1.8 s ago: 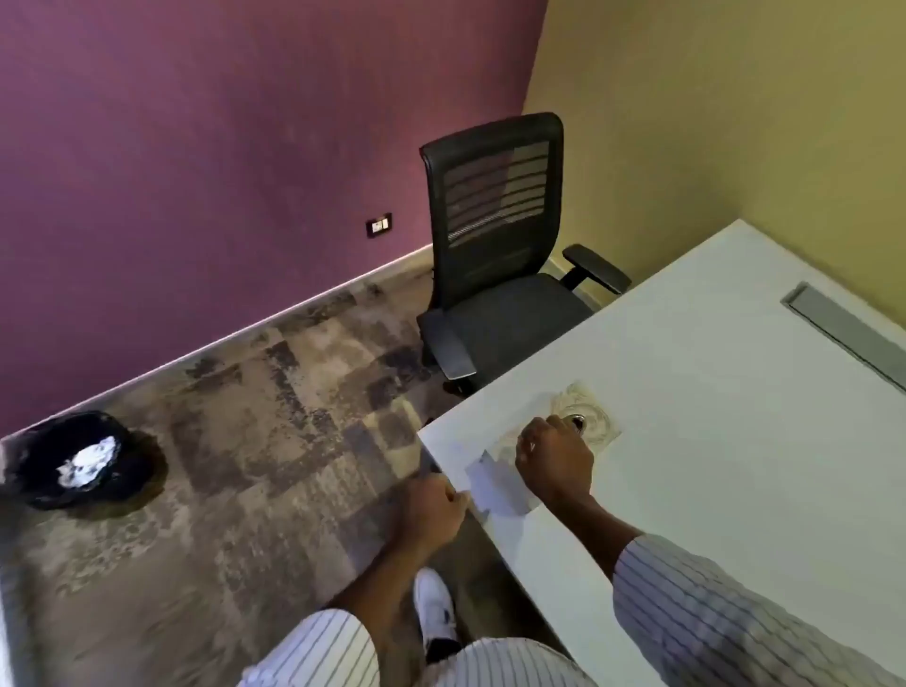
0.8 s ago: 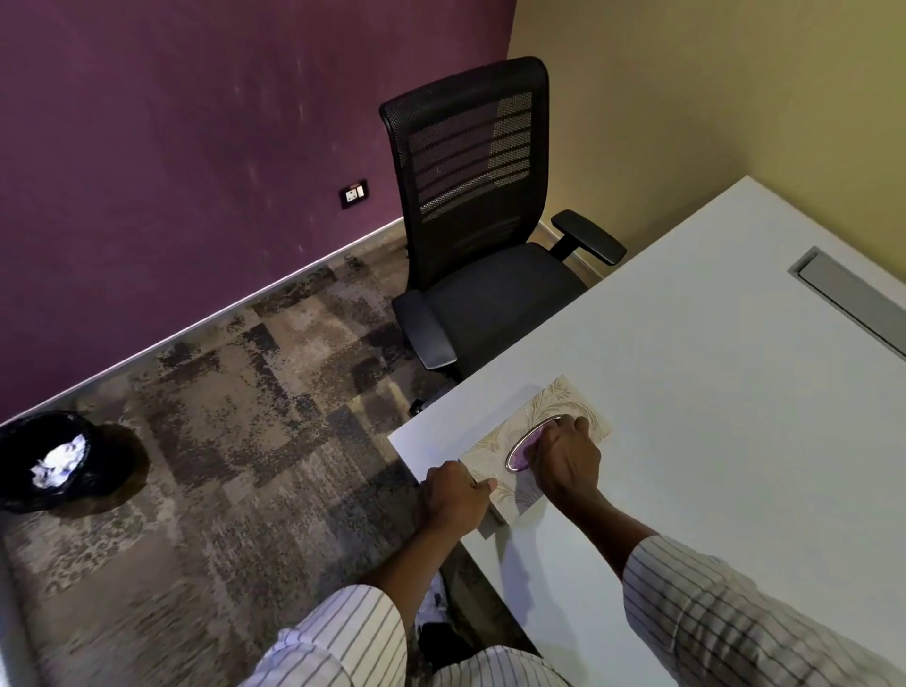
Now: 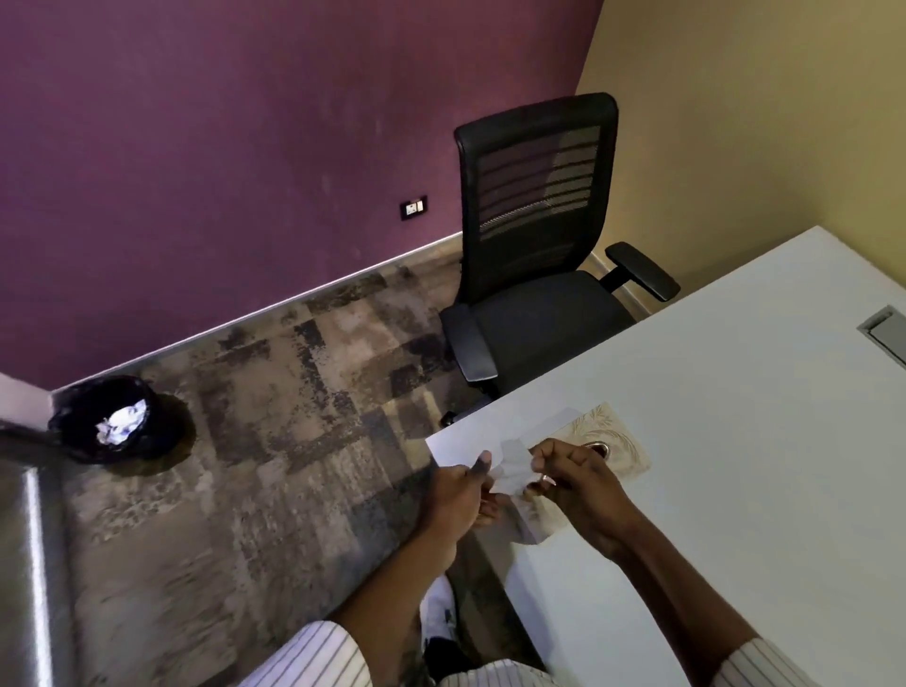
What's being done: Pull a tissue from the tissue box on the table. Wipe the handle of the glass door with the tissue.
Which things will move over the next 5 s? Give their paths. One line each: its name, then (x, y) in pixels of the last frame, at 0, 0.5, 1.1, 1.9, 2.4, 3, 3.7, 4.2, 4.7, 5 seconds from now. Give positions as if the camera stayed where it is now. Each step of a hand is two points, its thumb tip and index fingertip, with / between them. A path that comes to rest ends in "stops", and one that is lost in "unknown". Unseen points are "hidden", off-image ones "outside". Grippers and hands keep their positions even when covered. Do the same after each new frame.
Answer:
white paper tissue: (512, 469) (319, 509) outside outside hidden hidden hidden hidden hidden hidden
left hand: (488, 452)/(491, 489) (329, 518)/(321, 527) outside unknown
right hand: (534, 462)/(530, 471) (327, 496)/(337, 503) outside outside unknown

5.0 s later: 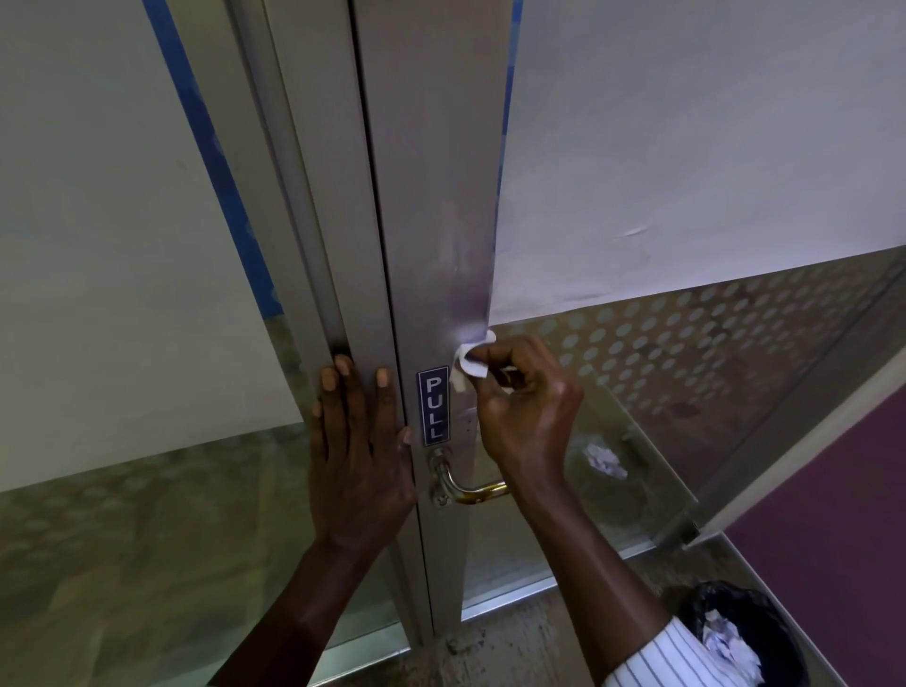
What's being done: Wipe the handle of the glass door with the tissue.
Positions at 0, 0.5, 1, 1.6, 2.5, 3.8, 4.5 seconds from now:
white paper tissue: (471, 361) (476, 360) (471, 365) (466, 432) (475, 367) (460, 443) (465, 394)
right hand: (479, 367)/(476, 359) (484, 378)/(478, 365) (477, 382)/(471, 371) (482, 436)/(468, 429) (499, 387)/(477, 374) (480, 455)/(463, 444) (476, 408)/(462, 399)

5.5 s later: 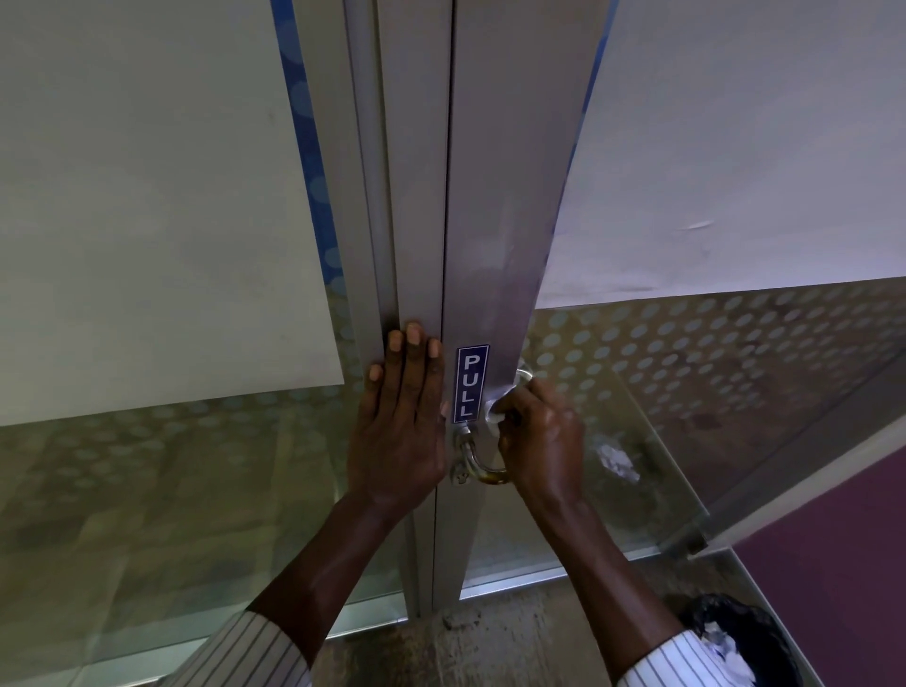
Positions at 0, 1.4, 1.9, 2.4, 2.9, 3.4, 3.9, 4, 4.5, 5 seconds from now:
white paper tissue: (494, 411) (486, 457) (515, 454) (497, 462) (558, 443) (542, 463) (557, 446) (560, 439) (501, 467) (486, 471)
right hand: (513, 423)/(497, 413) (506, 502)/(482, 482) (527, 492)/(507, 476) (507, 512)/(487, 475) (564, 451)/(561, 439) (548, 477)/(531, 464) (565, 454)/(554, 441) (565, 448)/(557, 437) (532, 502)/(512, 458) (521, 504)/(506, 463)

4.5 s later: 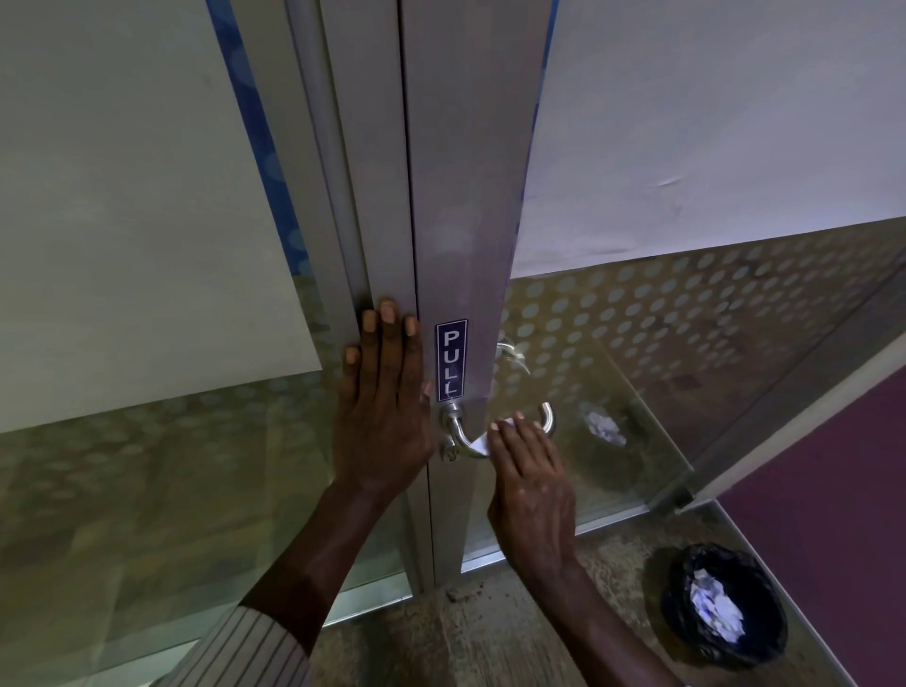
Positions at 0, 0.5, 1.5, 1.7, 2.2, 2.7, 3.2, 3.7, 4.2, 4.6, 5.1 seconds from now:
white paper tissue: (488, 441) (475, 446) (507, 439) (487, 443) (550, 411) (461, 445) (484, 446) (539, 415) (480, 449) (480, 477) (525, 572)
left hand: (418, 374)/(394, 318) (418, 374)/(392, 317) (418, 375)/(394, 318) (418, 374)/(393, 318) (421, 373)/(394, 317) (429, 377)/(396, 316) (420, 377)/(396, 317) (414, 375)/(390, 317) (419, 379)/(395, 319) (423, 389)/(399, 325) (503, 521)/(489, 450)
right hand: (522, 472)/(499, 431) (511, 475)/(493, 437) (518, 447)/(502, 427) (499, 457)/(487, 432) (563, 415)/(543, 405) (504, 482)/(479, 433) (510, 483)/(487, 441) (549, 418)/(544, 402) (496, 455)/(480, 436) (482, 477)/(472, 466) (535, 574)/(537, 558)

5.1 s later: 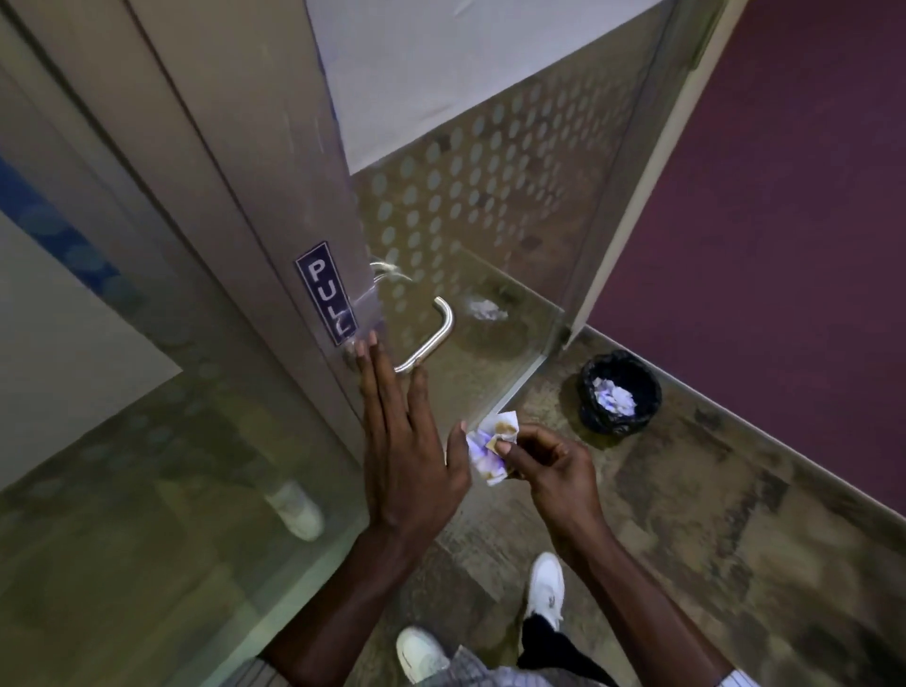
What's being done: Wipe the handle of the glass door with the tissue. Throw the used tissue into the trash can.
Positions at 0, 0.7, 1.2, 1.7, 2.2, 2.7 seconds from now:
white paper tissue: (491, 448) (654, 441) (689, 425) (684, 389) (673, 365) (662, 367)
left hand: (455, 417)/(412, 365) (646, 429)/(645, 429) (686, 421)/(687, 412) (670, 383)/(667, 377) (627, 353)/(620, 356) (600, 384)/(589, 387)
right hand: (500, 443)/(495, 431) (660, 444)/(660, 425) (700, 428)/(700, 417) (689, 396)/(694, 395) (678, 367)/(685, 372) (669, 366)/(667, 366)

